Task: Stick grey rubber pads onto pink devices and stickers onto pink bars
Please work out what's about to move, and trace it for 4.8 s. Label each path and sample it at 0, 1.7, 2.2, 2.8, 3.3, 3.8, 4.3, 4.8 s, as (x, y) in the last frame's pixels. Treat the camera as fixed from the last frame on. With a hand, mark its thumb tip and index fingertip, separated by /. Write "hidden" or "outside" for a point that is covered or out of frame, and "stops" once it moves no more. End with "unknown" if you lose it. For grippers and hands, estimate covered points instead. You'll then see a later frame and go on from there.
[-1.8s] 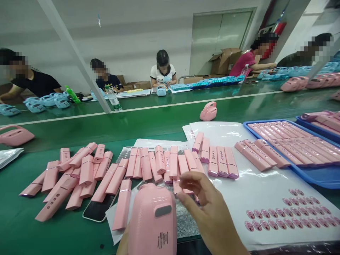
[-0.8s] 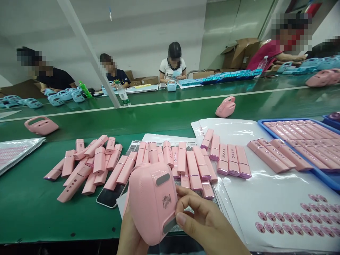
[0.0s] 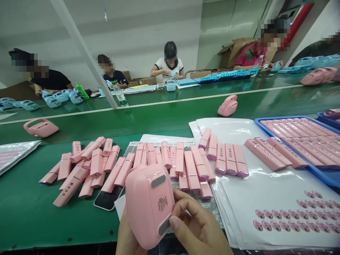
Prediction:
pink device with handle: (150, 205) (174, 109) (171, 109) (214, 101) stops
pink bar with buttons: (241, 160) (241, 160) (241, 160) (237, 147) (252, 173) (247, 166) (245, 180) (255, 187)
pink bar with buttons: (231, 159) (231, 159) (231, 159) (229, 146) (239, 164) (242, 160) stops
pink bar with buttons: (221, 158) (221, 158) (221, 158) (222, 147) (227, 159) (241, 150) stops
left hand: (151, 198)/(146, 183) (163, 109)/(164, 104) (170, 106)/(159, 103) (251, 171)/(246, 170) (237, 181)/(249, 179) (258, 162)/(244, 150) (246, 152)/(254, 156) (264, 164)/(264, 176)

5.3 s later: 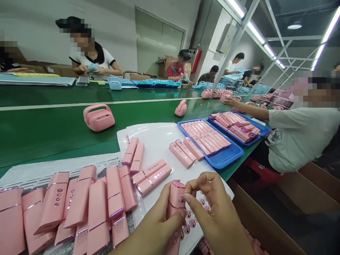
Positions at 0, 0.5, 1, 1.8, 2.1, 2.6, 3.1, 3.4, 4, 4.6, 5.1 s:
pink bar with buttons: (175, 216) (174, 216) (175, 216) (170, 205) (175, 177) (169, 170) (172, 156) (178, 153) (180, 155) stops
pink bar with buttons: (155, 180) (155, 180) (155, 180) (155, 180) (155, 180) (155, 180) (158, 173) (164, 180) (147, 181) (163, 201) (173, 213)
round pink cartoon sticker: (181, 198) (180, 198) (180, 198) (167, 182) (165, 171) (164, 160) hidden hidden hidden hidden hidden
round pink cartoon sticker: hidden hidden hidden hidden hidden hidden hidden hidden hidden (191, 206) (181, 189)
left hand: (186, 208)/(187, 190) (186, 206)/(187, 196) (185, 205)/(187, 196) (175, 187)/(171, 179) (171, 190)/(164, 169) (167, 196)/(168, 174) (142, 189)/(151, 176) (149, 190)/(156, 179) (145, 159)/(150, 158) (164, 172)/(171, 176) (176, 183)/(181, 185)
right hand: (188, 192)/(193, 187) (188, 192)/(194, 188) (187, 190)/(197, 189) (178, 201)/(179, 183) (180, 177)/(171, 178) (174, 179)/(171, 166) (178, 161)/(178, 159) (185, 160)/(184, 157) (193, 211)/(187, 201) (192, 201)/(196, 189) (185, 184)/(198, 174)

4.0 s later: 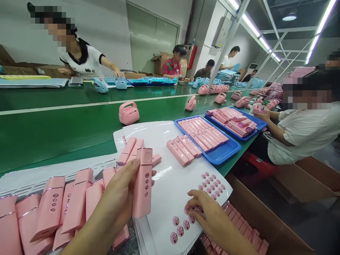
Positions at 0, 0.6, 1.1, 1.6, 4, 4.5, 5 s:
pink bar with buttons: (143, 182) (159, 201) (170, 213) (169, 213) (172, 155) stops
pink bar with buttons: (155, 160) (155, 160) (155, 160) (155, 160) (148, 166) (138, 180) hidden
round pink cartoon sticker: hidden (190, 203) (178, 188) (179, 189) hidden hidden hidden
left hand: (141, 159)/(147, 158) (161, 172)/(168, 175) (173, 182)/(179, 184) (174, 183)/(179, 185) (140, 159)/(133, 149) (130, 153)/(132, 148) unknown
right hand: (192, 207)/(186, 198) (191, 198)/(194, 187) (182, 182)/(194, 172) (183, 183)/(194, 177) unknown

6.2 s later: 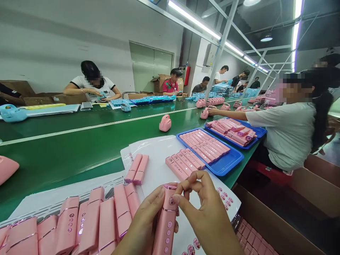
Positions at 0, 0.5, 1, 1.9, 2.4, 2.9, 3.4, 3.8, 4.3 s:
pink bar with buttons: (133, 168) (133, 168) (133, 168) (134, 167) (131, 169) (131, 166) (142, 207) (152, 221) (158, 224)
round pink cartoon sticker: (173, 200) (174, 202) (164, 194) (163, 173) hidden hidden hidden hidden hidden
round pink cartoon sticker: hidden hidden hidden hidden hidden hidden hidden (179, 208) (164, 197)
left hand: (167, 186)/(179, 188) (167, 186)/(178, 188) (160, 182)/(172, 181) (124, 183)/(131, 179) (123, 177)/(127, 182) (124, 166)/(122, 157) (142, 169)/(147, 163) (162, 184)/(161, 174) (174, 204)/(165, 177)
right hand: (178, 194)/(186, 185) (181, 196)/(186, 190) (179, 189)/(178, 189) (175, 187)/(168, 183) (189, 223)/(173, 205) unknown

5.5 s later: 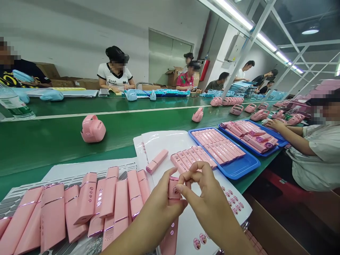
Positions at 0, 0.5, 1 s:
pink bar with buttons: (171, 215) (171, 215) (168, 206)
round pink cartoon sticker: (176, 190) (176, 191) (170, 183)
left hand: (186, 198)/(179, 169) (189, 193)/(180, 171) (184, 187)/(172, 163)
right hand: (183, 185)/(188, 174) (183, 188)/(186, 179) (183, 197)/(183, 183)

